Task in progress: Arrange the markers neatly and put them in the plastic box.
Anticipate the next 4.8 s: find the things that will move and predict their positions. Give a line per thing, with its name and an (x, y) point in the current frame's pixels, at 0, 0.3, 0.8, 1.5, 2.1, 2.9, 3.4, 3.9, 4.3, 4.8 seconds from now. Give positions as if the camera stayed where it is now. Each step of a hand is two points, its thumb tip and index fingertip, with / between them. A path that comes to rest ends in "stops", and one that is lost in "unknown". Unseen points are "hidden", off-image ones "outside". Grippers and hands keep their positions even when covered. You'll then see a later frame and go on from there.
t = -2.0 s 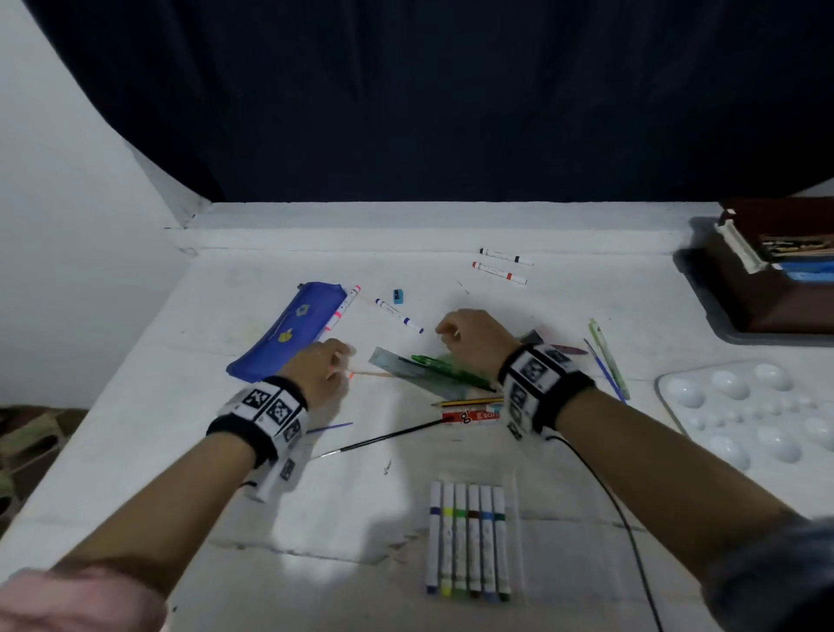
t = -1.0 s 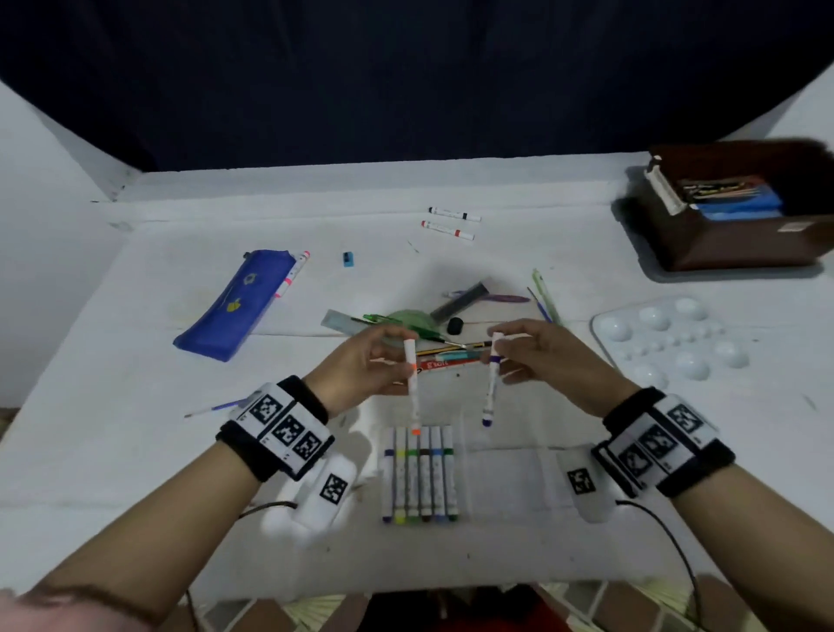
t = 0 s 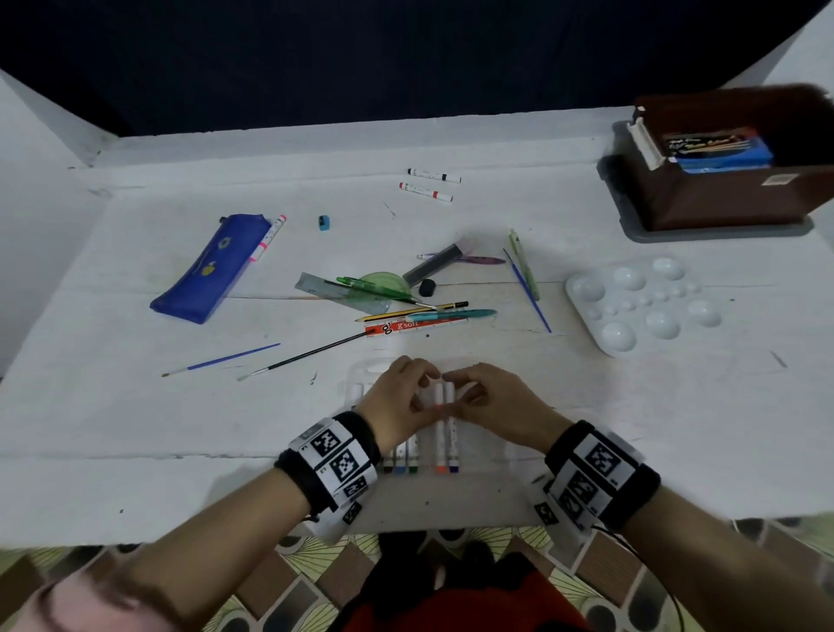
white marker with orange bands: (440, 427) (440, 431) (440, 430) (441, 436) (442, 445) stops
white marker with pink bands: (267, 240) (267, 240) (267, 240) (267, 240) (270, 230) (329, 271) (455, 415) (463, 426) stops
white marker with red bands: (426, 193) (426, 193) (426, 193) (426, 193) (426, 193) (421, 236) (489, 406) (485, 439) stops
left hand: (452, 408)/(441, 374) (451, 462)/(443, 394) (449, 462)/(445, 395) (446, 435)/(443, 384) (275, 249)/(271, 255) (317, 250)/(315, 253) (466, 390)/(449, 365) (474, 446)/(470, 371) (481, 429)/(471, 375) (477, 392)/(475, 376)
right hand: (446, 406)/(443, 372) (440, 447)/(445, 390) (443, 458)/(444, 388) (442, 437)/(442, 382) (416, 218)/(415, 202) (424, 212)/(425, 214) (481, 374)/(495, 357) (479, 436)/(470, 384) (483, 415)/(480, 389) (482, 408)/(485, 390)

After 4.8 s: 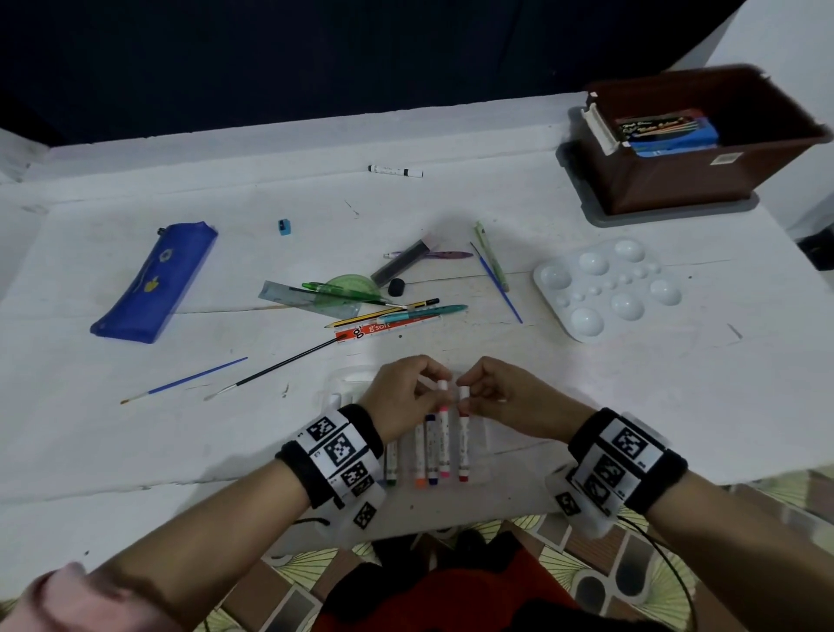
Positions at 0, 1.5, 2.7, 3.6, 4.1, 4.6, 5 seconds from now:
white marker with pink bands: (443, 429) (443, 434) (424, 394) stops
white marker with red bands: (464, 434) (455, 435) (436, 392) stops
white marker with black bands: (395, 171) (395, 171) (395, 171) (395, 171) (396, 186) (406, 231) (429, 392)
blue zippered stationery bag: (156, 281) (156, 281) (156, 281) (255, 236) (230, 272) (224, 283) (224, 283)
left hand: (454, 390)/(450, 374) (460, 468)/(447, 383) (378, 371)/(375, 329) (217, 273)/(215, 260) (227, 293)/(203, 284) (317, 372)/(325, 343) (337, 429)/(339, 355)
right hand: (460, 406)/(461, 387) (457, 473)/(443, 396) (403, 380)/(410, 354) (405, 191)/(396, 196) (412, 183)/(413, 185) (414, 219)/(405, 219) (431, 378)/(418, 371)

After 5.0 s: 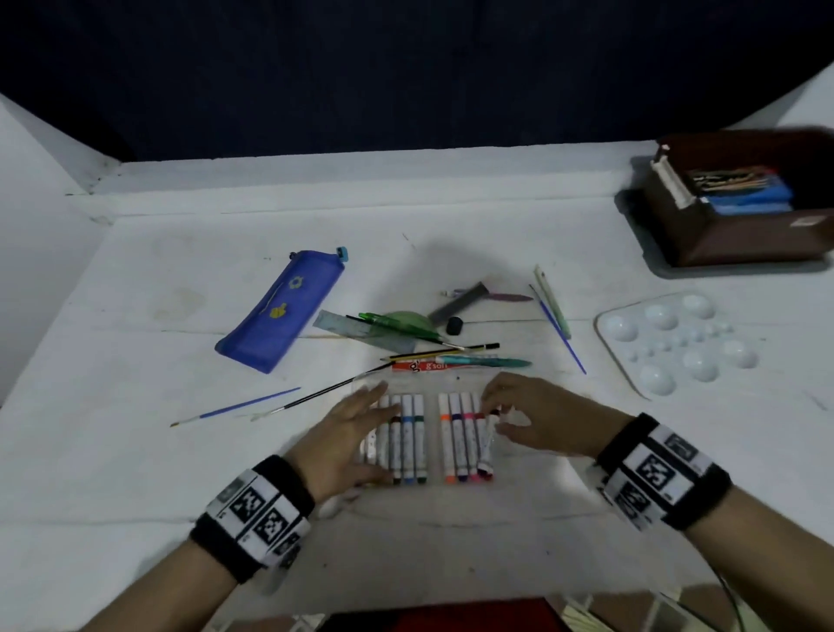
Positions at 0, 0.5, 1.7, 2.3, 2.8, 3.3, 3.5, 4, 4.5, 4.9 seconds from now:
white marker with black bands: (489, 440) (497, 441) (502, 441) (534, 451) (534, 451) (534, 451) (534, 451) (534, 451) hidden hidden
clear plastic marker case: (434, 437) (434, 437) (433, 440) (466, 448) (469, 448) (469, 448) (469, 448) (470, 449) (479, 446) (506, 478)
long black paintbrush: (326, 391) (326, 391) (326, 391) (326, 391) (346, 381) (326, 369) (337, 359) (312, 379) stops
teal pen: (485, 362) (485, 362) (485, 362) (485, 362) (480, 361) (517, 327) (524, 334) (525, 325) stops
left hand: (393, 474)/(398, 395) (389, 480)/(384, 409) (365, 494)/(361, 442) (405, 497)/(399, 429) (311, 395)/(321, 384) (287, 392)/(300, 386) (315, 381)/(314, 383) (395, 435)/(382, 413) (460, 451)/(458, 364) (487, 461)/(477, 399)
right hand: (495, 428)/(480, 418) (511, 463)/(491, 413) (499, 481)/(489, 425) (545, 457)/(535, 423) (503, 369)/(498, 360) (546, 343)/(542, 340) (549, 347)/(547, 336) (557, 446)/(552, 422) (540, 404)/(511, 420) (529, 458)/(534, 437)

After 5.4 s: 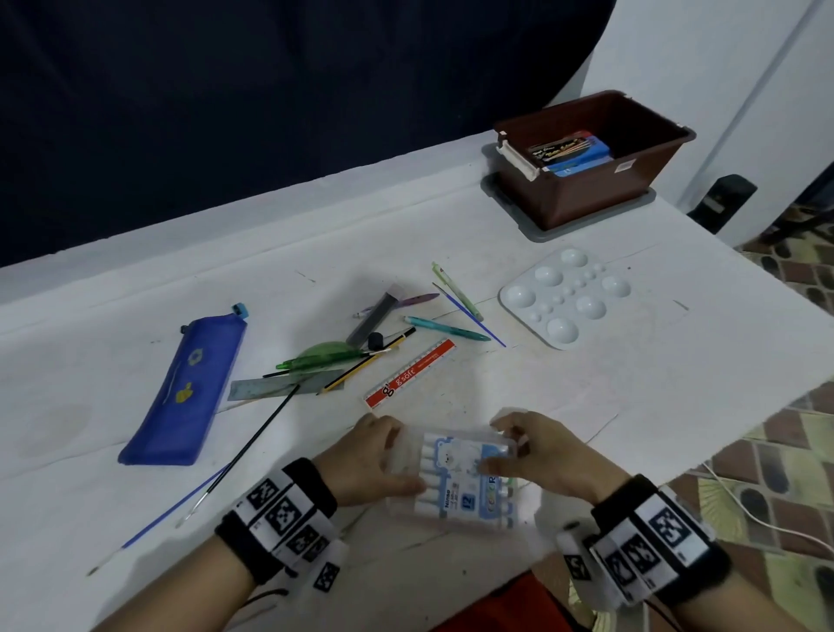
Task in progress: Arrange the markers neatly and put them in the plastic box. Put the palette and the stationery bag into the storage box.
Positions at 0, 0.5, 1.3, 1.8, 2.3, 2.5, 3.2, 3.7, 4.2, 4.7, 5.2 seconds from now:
clear plastic marker case: (456, 480) (448, 446) (451, 432) (618, 167) (662, 72) (643, 106) (610, 101) (581, 166) (566, 179) (622, 126) (622, 126)
left hand: (426, 482)/(410, 425) (416, 445)/(411, 406) (411, 446)/(416, 393) (555, 182)/(543, 150) (551, 172)/(537, 163) (557, 169)/(547, 148) (556, 171)/(547, 153) (553, 174)/(543, 157) (556, 173)/(547, 154) (552, 174)/(541, 158) (518, 218)/(532, 205)
right hand: (477, 467)/(490, 439) (482, 439)/(479, 408) (484, 434)/(469, 387) (645, 191)/(644, 165) (674, 82)/(684, 72) (650, 106)/(658, 88) (636, 98)/(626, 79) (592, 160)/(571, 152) (591, 157)/(563, 154) (604, 137)/(599, 140) (579, 265)/(548, 244)

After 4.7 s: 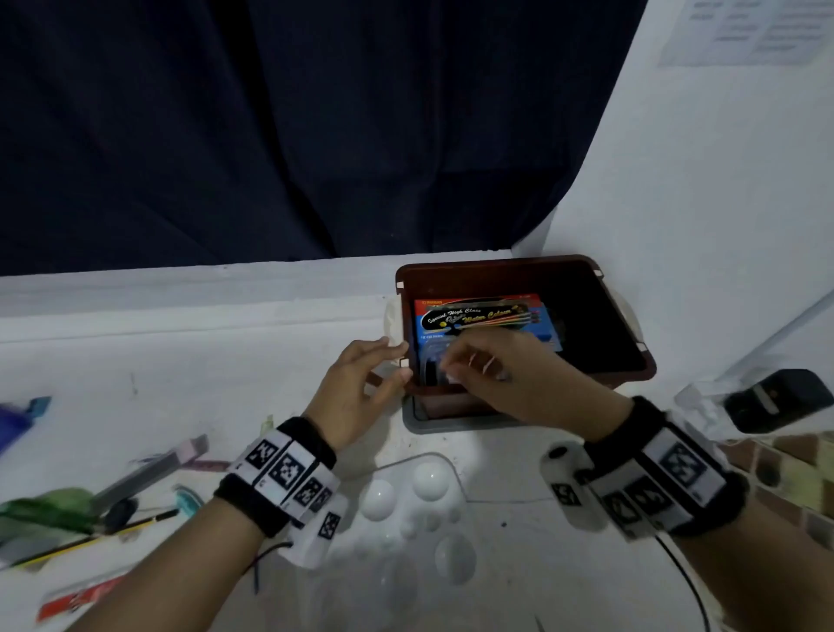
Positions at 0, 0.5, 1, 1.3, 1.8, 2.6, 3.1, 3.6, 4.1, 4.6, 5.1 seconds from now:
clear plastic marker case: (450, 370) (450, 370) (450, 370) (450, 370) (495, 363) (501, 362) (449, 355) (487, 343) (490, 349) (492, 356) (495, 363)
white paint palette: (397, 534) (393, 536) (583, 255) (538, 296) (536, 284) (522, 316) (550, 342) (490, 377) (488, 358) (495, 349) (536, 261)
left hand: (404, 374)/(407, 343) (338, 420)/(361, 408) (392, 360)/(397, 338) (422, 323)/(426, 305) (465, 405)/(480, 368) (480, 374)/(480, 363) (457, 343)/(469, 334) (475, 330)/(477, 337) (452, 326)/(466, 331) (462, 312)/(450, 334) (455, 381)/(468, 360)
right hand: (453, 365)/(448, 365) (419, 501)/(406, 447) (650, 296)/(647, 282) (586, 290)/(574, 281) (585, 266)/(569, 264) (578, 296)/(562, 301) (615, 312)/(596, 318) (542, 364)/(543, 389) (536, 340)/(518, 326) (555, 331)/(538, 312) (616, 253)/(584, 246)

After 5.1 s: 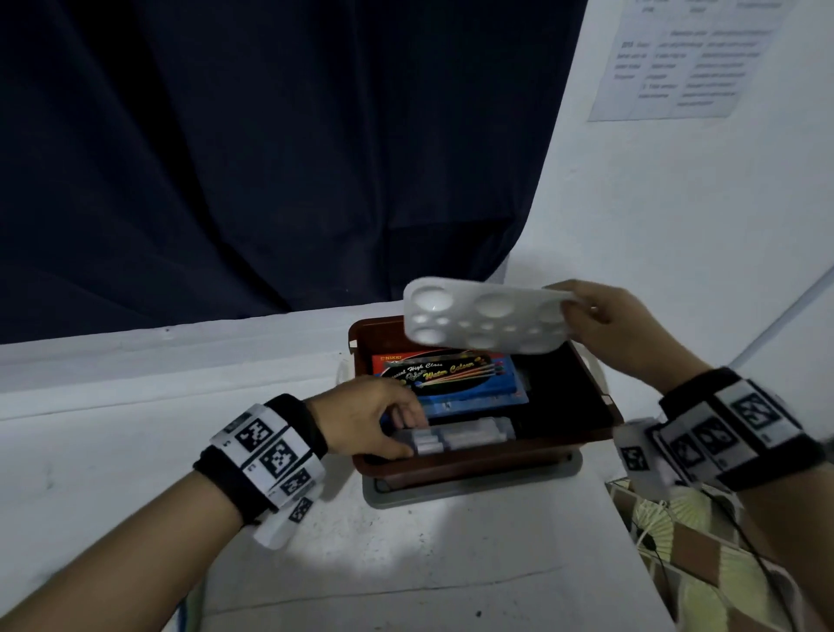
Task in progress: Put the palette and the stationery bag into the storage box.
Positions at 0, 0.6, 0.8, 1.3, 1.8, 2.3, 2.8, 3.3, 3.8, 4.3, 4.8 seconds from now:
clear plastic marker case: (450, 437) (455, 431) (453, 430) (461, 406) (545, 337) (532, 345) (513, 363) (510, 368) (449, 468) hidden hidden
white paint palette: (489, 317) (439, 369) (440, 378) (465, 358) (451, 396) (450, 391) (449, 393) (440, 386) stops
left hand: (411, 454)/(426, 427) (418, 448)/(432, 420) (422, 447)/(434, 417) (435, 393)/(440, 364) (422, 423)/(419, 422) (412, 420)/(423, 405) (420, 438)/(423, 404) (404, 419)/(414, 408) outside outside outside
right hand: (569, 305)/(535, 300) (522, 385)/(484, 351) (526, 407)/(483, 371) (497, 413)/(486, 377) (570, 354)/(584, 340) (536, 372)/(542, 338) (490, 410)/(493, 349) (495, 414)/(496, 356) outside/(215, 620) outside outside

